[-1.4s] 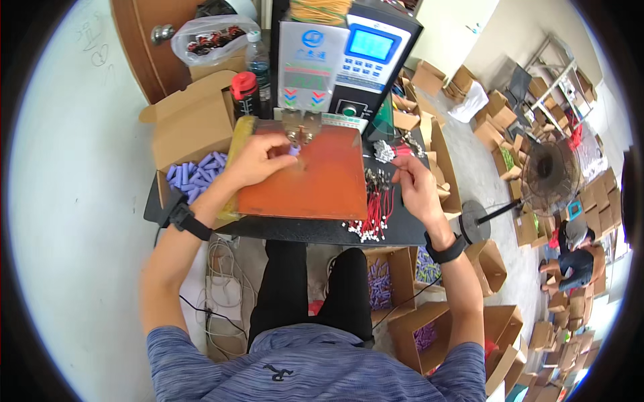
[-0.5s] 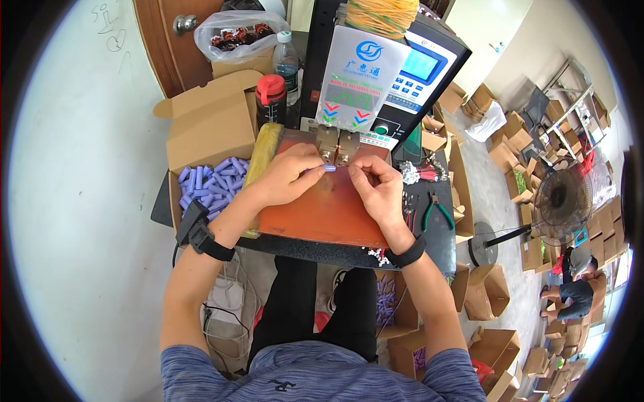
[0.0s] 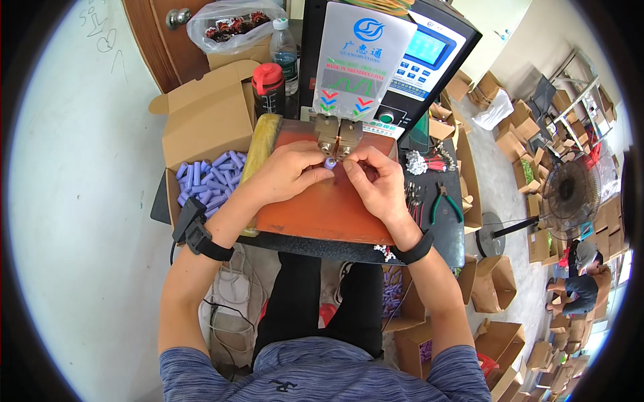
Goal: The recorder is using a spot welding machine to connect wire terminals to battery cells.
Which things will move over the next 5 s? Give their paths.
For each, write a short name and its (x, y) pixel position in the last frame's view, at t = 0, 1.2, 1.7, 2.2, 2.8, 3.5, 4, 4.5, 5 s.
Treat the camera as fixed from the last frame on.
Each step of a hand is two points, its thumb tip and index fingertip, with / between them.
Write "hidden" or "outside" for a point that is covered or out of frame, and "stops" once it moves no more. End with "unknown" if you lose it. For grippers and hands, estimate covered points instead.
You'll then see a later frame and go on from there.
red and black wire lead: (343, 162) (350, 159) (354, 155) (341, 171) (340, 170) (338, 171) (343, 167) (348, 164) (349, 166)
left hand: (328, 175)/(330, 162) (325, 167)/(324, 157) (321, 169)/(312, 162) (327, 171)/(326, 161) (328, 173)/(327, 160) (327, 172)/(328, 161) (223, 181)/(227, 165) (212, 227)/(215, 189) (214, 223)/(217, 188)
right hand: (347, 166)/(348, 163) (354, 165)/(355, 159) (358, 156)/(359, 138) (353, 164)/(354, 158) (348, 167)/(351, 167) (347, 167)/(349, 167) (349, 161)/(352, 161) stops

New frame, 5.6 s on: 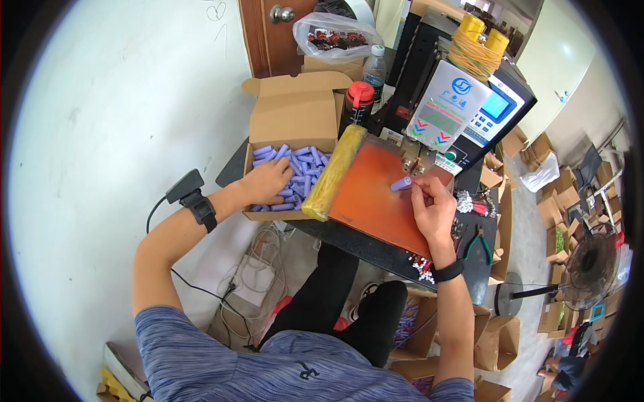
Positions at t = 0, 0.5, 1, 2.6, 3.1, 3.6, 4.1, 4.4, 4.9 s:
purple battery cell: (401, 184) (400, 183) (400, 182) (388, 173) (392, 176) (407, 184) (403, 182) (433, 193) (473, 306)
red and black wire lead: (414, 185) (411, 186) (411, 185) hidden hidden hidden (414, 182) (445, 198) hidden
handful of purple battery cells: (286, 173) (286, 160) (287, 154) hidden hidden (332, 157) (381, 180) stops
left hand: (278, 197)/(287, 174) (291, 174)/(291, 158) (302, 161)/(300, 160) (273, 155)/(281, 153) (283, 155)/(284, 156) (339, 164)/(345, 154) (389, 192)/(396, 181) stops
right hand: (416, 185)/(419, 186) (415, 185)/(418, 184) (414, 184)/(418, 183) (398, 175)/(405, 177) (400, 179)/(409, 180) (418, 183)/(419, 180) (418, 181)/(422, 180) (445, 201)/(446, 202) (466, 298)/(467, 296)

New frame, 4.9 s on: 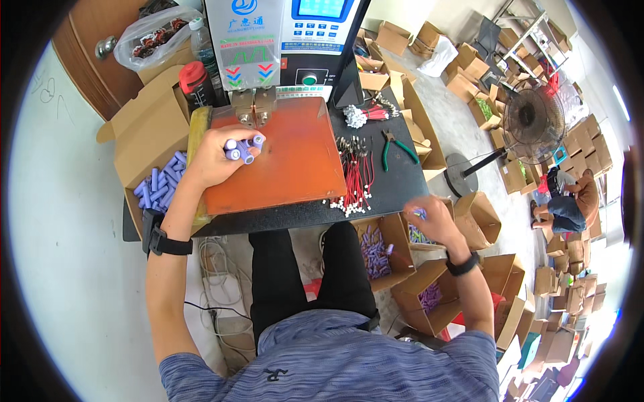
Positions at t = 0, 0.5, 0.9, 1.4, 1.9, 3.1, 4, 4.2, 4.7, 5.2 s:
red and black wire lead: hidden (367, 170) (393, 169) (310, 119) (278, 127) (272, 134) (281, 124) (279, 126) (276, 132) (280, 124)
left hand: (255, 153)/(258, 139) (253, 154)/(254, 140) (254, 154)/(255, 139) (258, 149)/(258, 135) (261, 147)/(259, 139) (252, 152)/(259, 143) (248, 144)/(250, 133) (250, 148)/(258, 131) (256, 154)/(260, 140) (258, 139)/(255, 131)
right hand: (407, 209)/(408, 206) (368, 161)/(374, 162) (386, 152)/(391, 154) (327, 127)/(316, 121) (280, 129)/(279, 122) (280, 135)/(278, 134) (279, 134)/(282, 119) (272, 141)/(276, 122) (262, 154)/(266, 142) (284, 130)/(286, 118)

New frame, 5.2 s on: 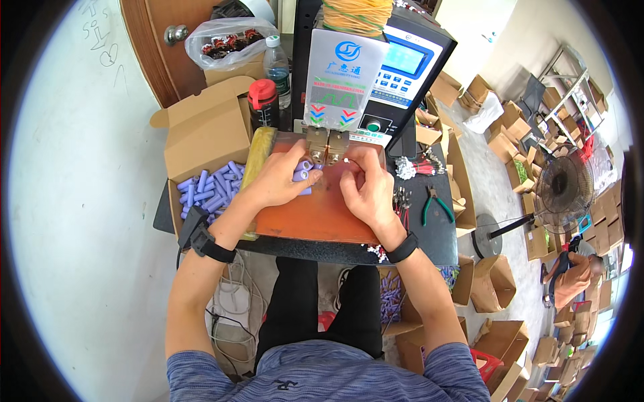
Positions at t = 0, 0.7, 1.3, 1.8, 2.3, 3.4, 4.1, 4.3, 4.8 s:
handful of purple battery cells: (302, 171) (301, 179) (302, 177) (301, 178) (277, 173) (292, 170) (292, 167) stops
red and black wire lead: (343, 164) (335, 175) (330, 177) (330, 178) (334, 174) (332, 175) hidden hidden hidden
purple battery cell: (304, 191) (304, 191) (304, 191) (304, 191) (304, 191) (322, 175) (328, 172) (324, 175) (323, 174)
left hand: (320, 173)/(318, 164) (320, 182)/(319, 172) (321, 181)/(320, 170) (320, 181)/(319, 172) (298, 185)/(289, 174) (313, 180)/(308, 172) (312, 175)/(311, 164) stops
right hand: (346, 170)/(350, 160) (344, 170)/(344, 166) (336, 171)/(338, 168) (333, 172)/(337, 170) (338, 169)/(341, 167) (338, 167)/(341, 166) (442, 282)/(443, 277) (413, 238)/(417, 235) (418, 217)/(419, 219)

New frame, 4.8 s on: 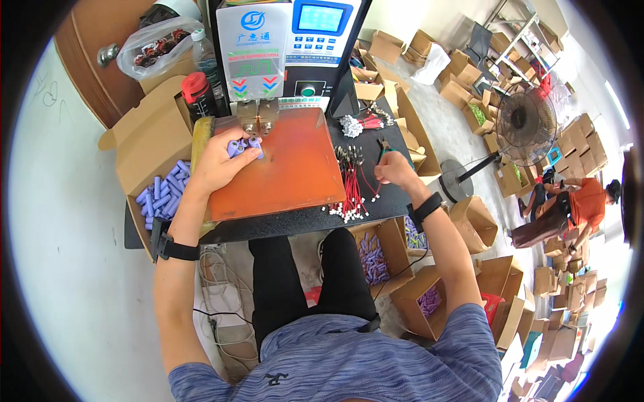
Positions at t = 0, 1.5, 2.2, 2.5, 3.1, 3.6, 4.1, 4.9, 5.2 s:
handful of purple battery cells: (238, 148) (246, 150) (245, 152) (245, 150) (245, 151) (243, 150) (220, 150) stops
red and black wire lead: (378, 186) (307, 134) (282, 135) (276, 136) (274, 139) (271, 139) hidden hidden hidden
left hand: (257, 152)/(256, 144) (262, 155)/(264, 144) (264, 156)/(263, 145) (265, 155)/(261, 145) (264, 157)/(266, 139) (262, 153)/(264, 138) (233, 153)/(231, 142) stops
right hand: (375, 171)/(378, 173) (314, 134)/(317, 134) (282, 138)/(281, 137) (277, 141)/(277, 141) (276, 142)/(276, 141) (275, 140)/(276, 140) (264, 143)/(270, 134) (270, 128)/(268, 125) (267, 130)/(267, 127)

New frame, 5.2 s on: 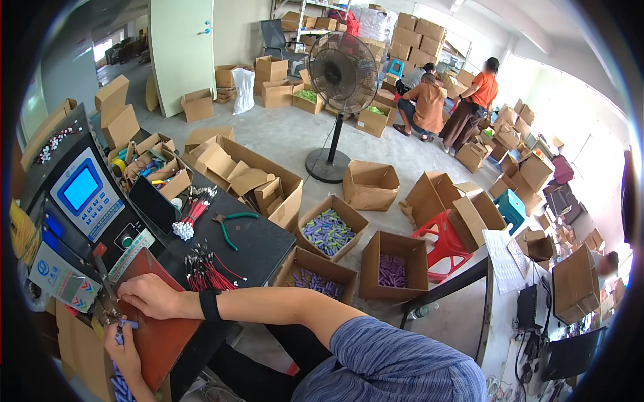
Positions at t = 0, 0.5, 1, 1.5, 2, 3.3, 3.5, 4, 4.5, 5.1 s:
handful of purple battery cells: (121, 334) (131, 324) (133, 329) (132, 327) (134, 326) (121, 327) (125, 327) (132, 320) stops
purple battery cell: (129, 324) (131, 319) (135, 313) (134, 312) (135, 311) hidden hidden hidden hidden hidden
red and black wire lead: hidden hidden hidden hidden hidden (233, 265) (238, 264) (234, 234) (176, 227) (136, 296)
purple battery cell: hidden hidden hidden hidden hidden (129, 338) (133, 339) (147, 343) stops
left hand: (126, 325)/(123, 319) (136, 322)/(132, 317) (140, 320)/(132, 307) (139, 317)/(132, 305) (140, 319)/(132, 306) (124, 319)/(118, 307) (132, 318)/(120, 303) (141, 318)/(133, 314) (143, 320)/(134, 310) (145, 318)/(138, 307)
right hand: (127, 299)/(125, 296) (133, 304)/(130, 300) (139, 305)/(136, 301) (138, 306)/(136, 301) (139, 306)/(137, 303) (240, 262)/(244, 260) (235, 264)/(241, 258) (235, 231)/(231, 231) (184, 221)/(177, 218) (138, 299)/(135, 294)

